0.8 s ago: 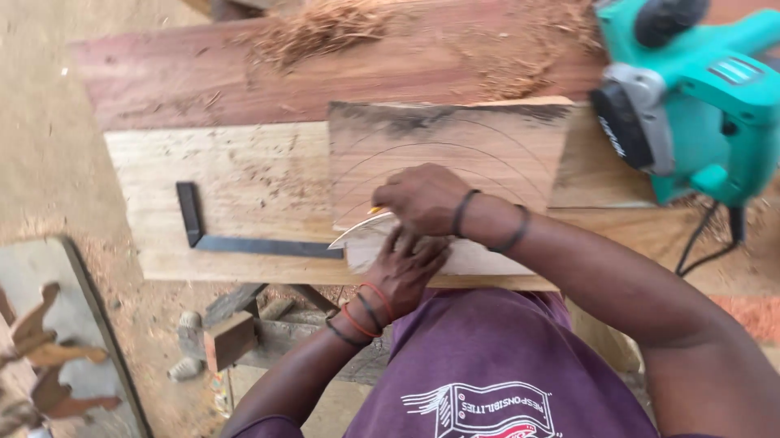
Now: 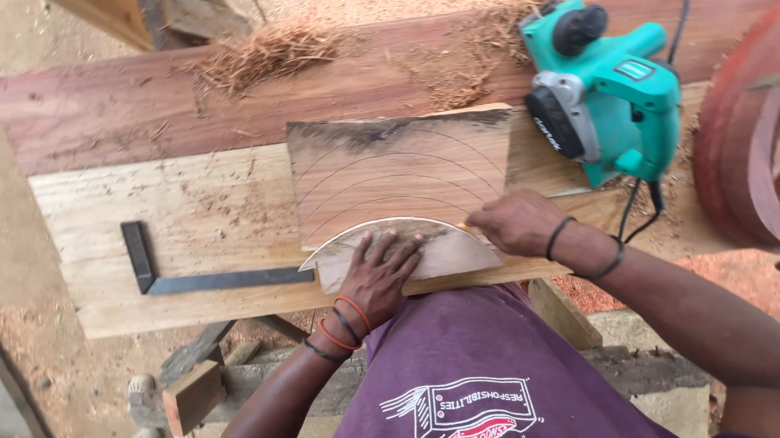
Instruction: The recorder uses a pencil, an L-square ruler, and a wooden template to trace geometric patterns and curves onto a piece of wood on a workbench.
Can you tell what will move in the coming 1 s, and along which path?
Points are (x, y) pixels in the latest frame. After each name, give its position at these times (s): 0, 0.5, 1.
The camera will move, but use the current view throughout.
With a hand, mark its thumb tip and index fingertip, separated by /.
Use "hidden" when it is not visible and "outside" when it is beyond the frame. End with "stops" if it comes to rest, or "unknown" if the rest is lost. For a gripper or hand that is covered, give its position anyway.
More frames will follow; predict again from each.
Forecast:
curved wooden template: (405, 249) (422, 257) (421, 290)
yellow pencil: (464, 226) (544, 291) (568, 282)
left hand: (403, 288)/(422, 250) (420, 290)/(433, 241) (424, 295)/(434, 273)
right hand: (483, 232)/(473, 224) (547, 304)/(542, 288) (578, 296)/(570, 277)

